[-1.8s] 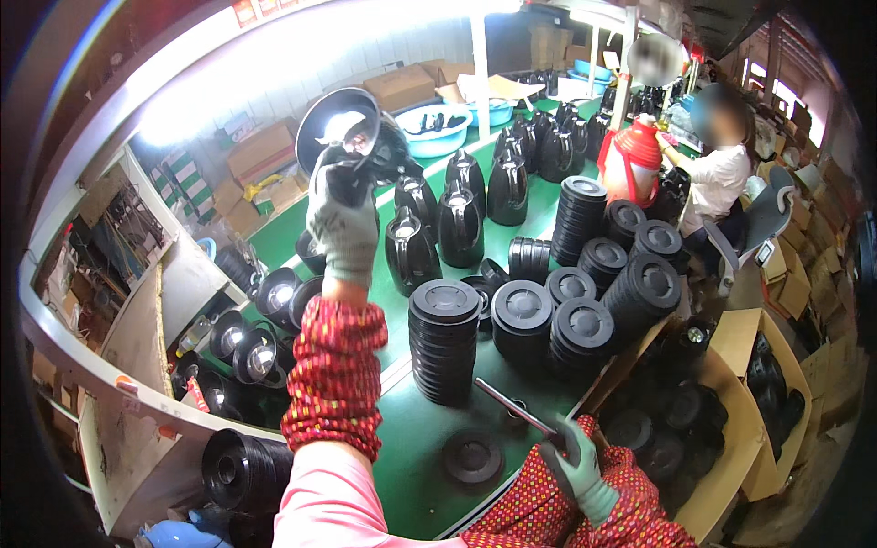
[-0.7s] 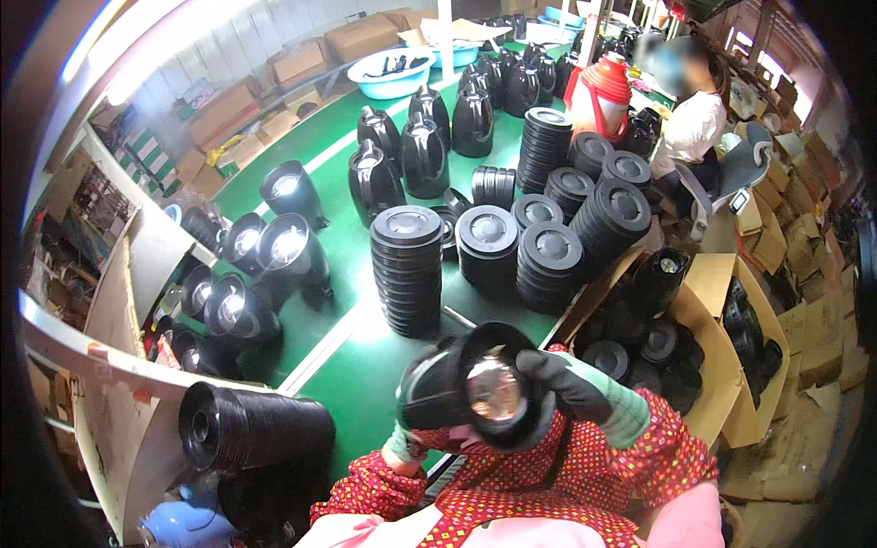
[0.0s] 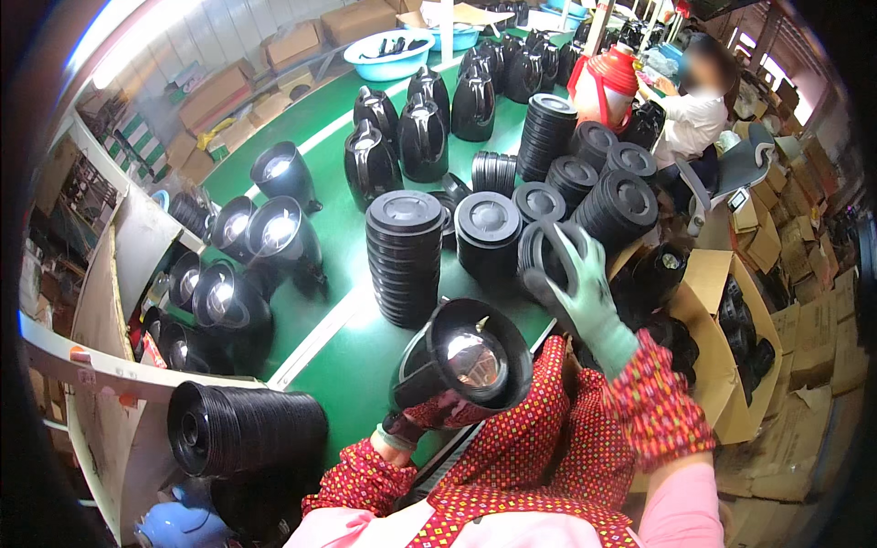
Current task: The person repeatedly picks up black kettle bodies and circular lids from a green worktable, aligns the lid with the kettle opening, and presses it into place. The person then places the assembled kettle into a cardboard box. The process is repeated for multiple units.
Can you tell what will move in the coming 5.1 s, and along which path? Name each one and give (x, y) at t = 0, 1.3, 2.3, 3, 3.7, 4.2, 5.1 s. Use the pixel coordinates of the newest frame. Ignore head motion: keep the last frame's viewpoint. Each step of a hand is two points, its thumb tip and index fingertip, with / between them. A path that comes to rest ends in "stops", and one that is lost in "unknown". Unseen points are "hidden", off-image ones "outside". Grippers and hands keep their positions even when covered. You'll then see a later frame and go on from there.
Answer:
black kettle body: (456, 367) (520, 437) (572, 471) (565, 451) (609, 449) (576, 474) (570, 447)
round black lid: (552, 258) (599, 451) (633, 474) (633, 466) (679, 423) (596, 439) (579, 436)
metal T-handle wrench: (475, 321) (475, 321) (475, 321) (475, 321) (475, 321) (476, 328) (642, 409)
left hand: (467, 390)/(465, 346) (494, 410)/(498, 370) (547, 465)/(579, 429) (526, 402)/(542, 381) (531, 479)/(547, 440) (450, 326)/(475, 307) (672, 478)/(687, 453)
right hand: (530, 289)/(551, 228) (634, 472)/(657, 394) (651, 430)/(609, 405) (651, 436)/(627, 409) (688, 429)/(665, 395) (610, 415)/(594, 405) (622, 401)/(607, 398)

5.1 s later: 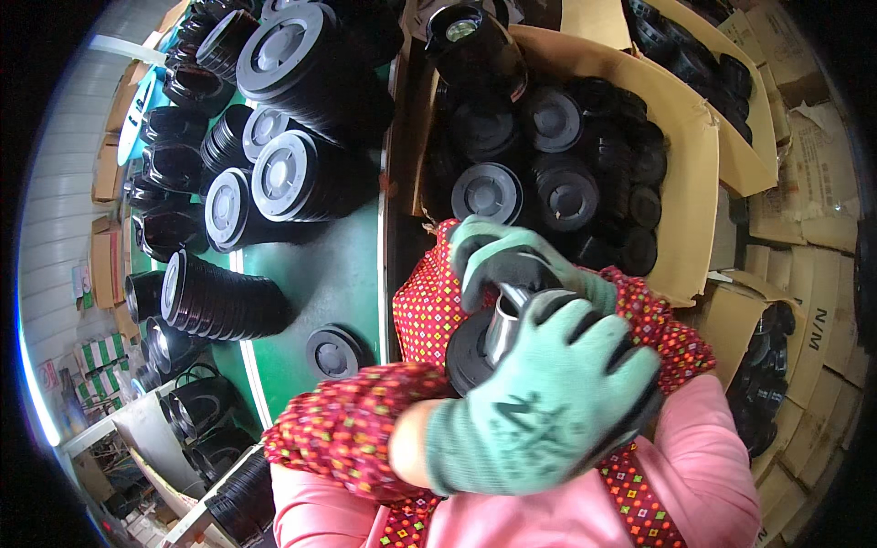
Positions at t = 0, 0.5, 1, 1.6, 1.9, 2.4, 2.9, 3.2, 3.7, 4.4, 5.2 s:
black kettle body: (480, 367) (480, 367) (480, 367) (480, 367) (480, 367) (480, 367) (480, 367) (513, 359) (458, 231) (103, 226) (142, 240)
round black lid: (480, 351) (480, 351) (523, 382) (525, 355) (544, 348) (484, 318) (533, 332) (504, 339) (541, 185) hidden hidden
metal T-handle wrench: (513, 304) (517, 300) (518, 307) (532, 299) (533, 296) (517, 299) (480, 273) (319, 274) stops
left hand: (618, 407)/(640, 350) (585, 433)/(607, 387) (476, 349)/(470, 284) (495, 318)/(501, 272) (498, 371)/(528, 319) (583, 460)/(568, 413) (519, 405)/(502, 382) (401, 276)/(387, 268) (394, 403)/(343, 335) (116, 241)/(118, 240) (146, 274)/(150, 274)
right hand: (490, 292)/(474, 291) (505, 314)/(499, 294) (537, 353)/(518, 268) (580, 290)/(563, 264) (452, 284)/(431, 291) (512, 308)/(502, 291) (541, 287)/(520, 231) (554, 406)/(527, 311) (540, 207)/(507, 169) (376, 350)/(359, 327) (376, 353)/(358, 340)

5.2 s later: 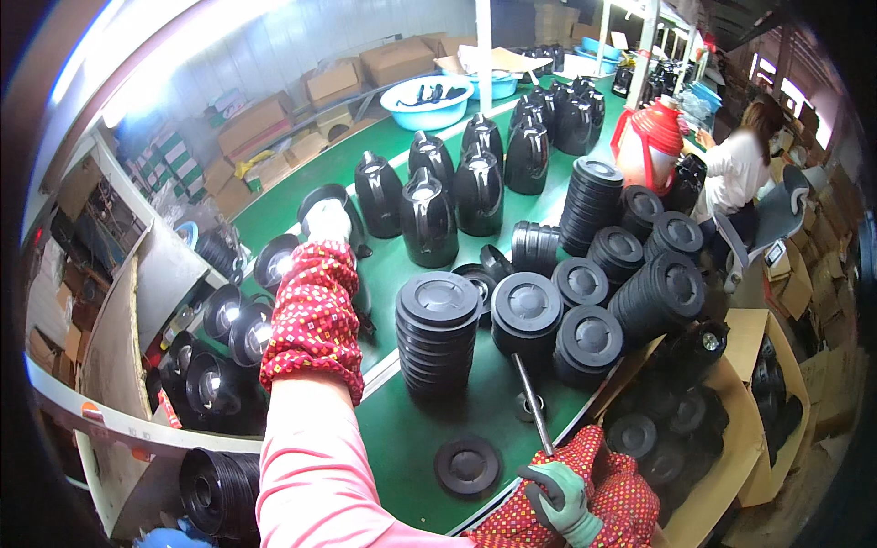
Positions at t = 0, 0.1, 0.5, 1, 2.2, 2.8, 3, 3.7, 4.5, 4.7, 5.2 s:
black kettle body: (333, 219) (323, 223) (323, 135) (626, 459) (478, 456) (541, 526) (570, 539) outside (585, 530) (579, 529) (565, 533)
round black lid: (592, 336) (592, 336) (592, 336) hidden (590, 331) outside outside outside (659, 537) (652, 533) (635, 539)
left hand: (336, 208)/(335, 211) (327, 211)/(327, 213) (331, 165)/(318, 147) (533, 509)/(574, 478) (486, 475)/(500, 448) (521, 490)/(548, 474) (531, 516)/(538, 478) (556, 517)/(571, 503) (543, 510)/(543, 480) (542, 522)/(553, 489) (550, 508)/(565, 488)
right hand: (526, 489)/(525, 472) (524, 488)/(523, 471) (524, 476)/(525, 448) (651, 435)/(613, 402) (559, 351)/(580, 304) outside/(628, 493) outside/(665, 501) (685, 513)/(656, 485) (665, 509)/(648, 480) (671, 513)/(657, 476) (634, 525)/(638, 471)

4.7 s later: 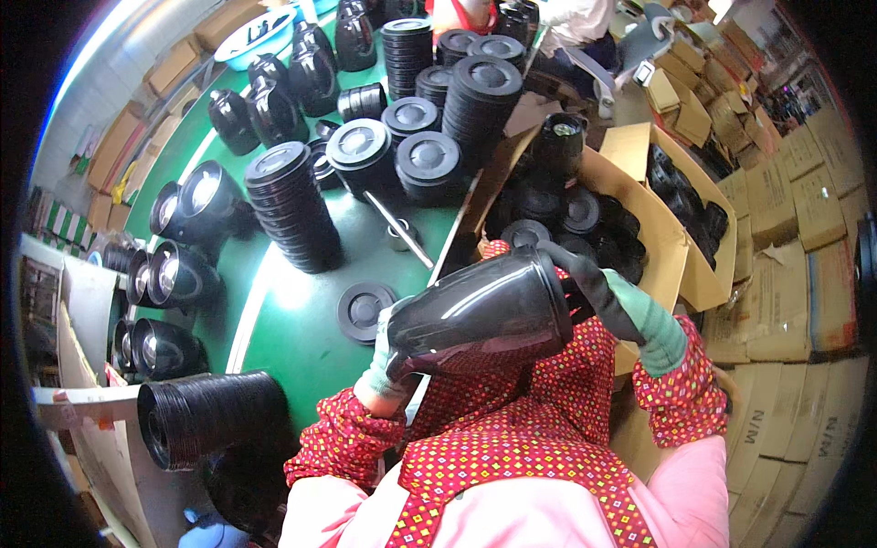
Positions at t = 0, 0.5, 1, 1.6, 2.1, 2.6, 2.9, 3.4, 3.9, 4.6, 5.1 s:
black kettle body: (477, 315) (462, 323) (473, 320) (502, 327) (521, 332) (563, 345) (529, 365) (532, 295) stops
round black lid: (556, 293) (526, 293) (564, 294) (577, 319) (637, 332) (586, 282) (535, 316) (563, 267) (563, 267) (562, 255) (598, 283)
metal T-handle wrench: (400, 232) (400, 232) (400, 232) (400, 232) (400, 232) (400, 232) (388, 242) (491, 244) (559, 269) (567, 273) (581, 279)
left hand: (445, 328)/(444, 295) (447, 313)/(460, 294) (426, 320)/(414, 291) (439, 305)/(441, 279) (474, 320)/(480, 299) (449, 352)/(469, 307) (372, 237)/(398, 210) (470, 261)/(495, 213) (629, 320)/(632, 300) (636, 336)/(639, 315) (573, 297)/(574, 249)
right hand: (568, 268)/(539, 242) (521, 282)/(503, 233) (553, 268)/(521, 235) (578, 279)/(554, 264) (589, 384)/(609, 279) (570, 289)/(548, 280) (529, 298)/(511, 294) (524, 243)/(516, 209) (543, 264)/(527, 260) (549, 276)/(533, 272) (558, 304)/(549, 270)

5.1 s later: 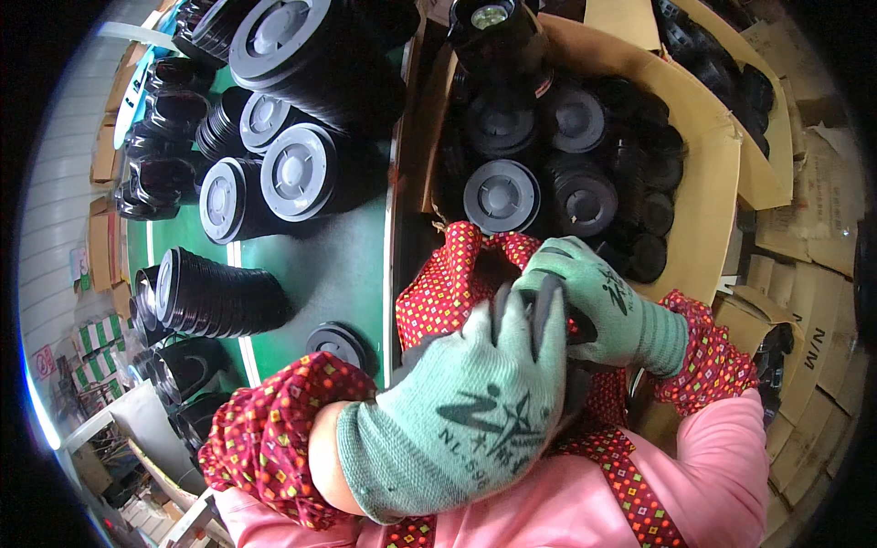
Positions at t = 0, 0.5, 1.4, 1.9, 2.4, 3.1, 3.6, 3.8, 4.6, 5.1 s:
black kettle body: (573, 397) (573, 397) (515, 414) (509, 325) (171, 239) (109, 225) (152, 215) (155, 225) (147, 241) (147, 241)
black kettle body: (151, 308) (151, 308) (151, 308) (151, 308) (151, 308) (151, 308) (151, 308) (151, 308) (155, 293) (92, 467)
round black lid: (573, 381) (523, 363) (507, 387) (618, 308) hidden hidden hidden hidden hidden hidden
metal T-handle wrench: (565, 325) (534, 314) (353, 277) (334, 300) stops
left hand: (536, 390)/(540, 292) (504, 294)/(529, 258) (348, 299)/(339, 295) (421, 418)/(367, 354) (166, 404)/(164, 367) (115, 222)/(122, 223) (149, 203)/(147, 204) (140, 219)/(142, 219) (194, 271)/(170, 263) (167, 391)/(142, 393)
right hand: (538, 348)/(519, 294) (581, 358)/(571, 283) (536, 431)/(535, 352) (625, 295)/(583, 234) (332, 228)/(321, 246) (392, 288)/(390, 279) (395, 289)/(395, 280) (390, 287)/(391, 281) (401, 267)/(395, 262) (224, 370)/(191, 249)

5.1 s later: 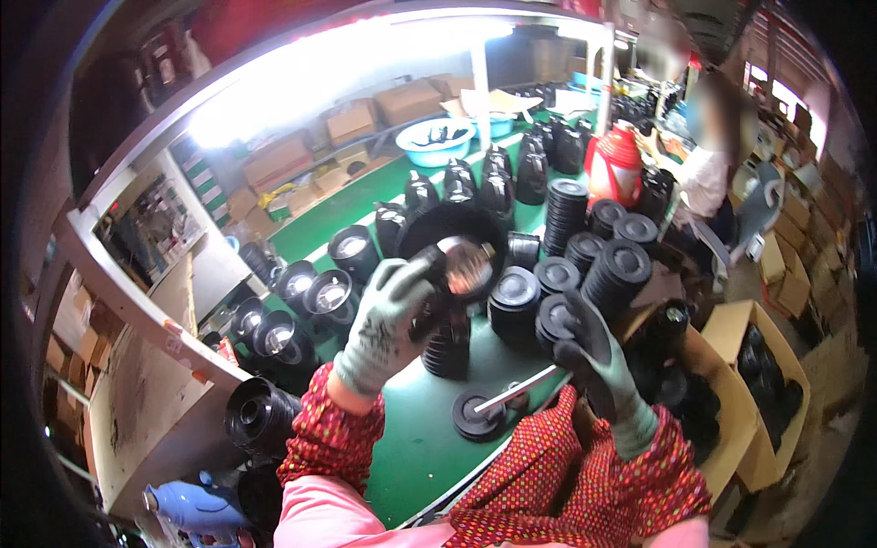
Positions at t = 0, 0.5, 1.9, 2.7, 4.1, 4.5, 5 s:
black kettle body: (455, 256) (572, 431) (507, 435) (566, 477) (560, 497) (570, 488) (581, 492)
round black lid: (559, 318) (559, 318) (564, 426) (631, 480) (617, 508) (629, 499) (637, 508)
left hand: (432, 319)/(436, 297) (495, 416)/(502, 387) (497, 427)/(520, 409) (520, 453)/(532, 434) (559, 486)/(564, 474) (513, 443)/(520, 433) (523, 457)/(530, 451)
right hand: (553, 350)/(564, 300) (634, 414)/(612, 383) (556, 450)/(575, 381) (637, 492)/(646, 427) (584, 540)/(615, 472) (654, 475)/(621, 451) (651, 487)/(633, 443)

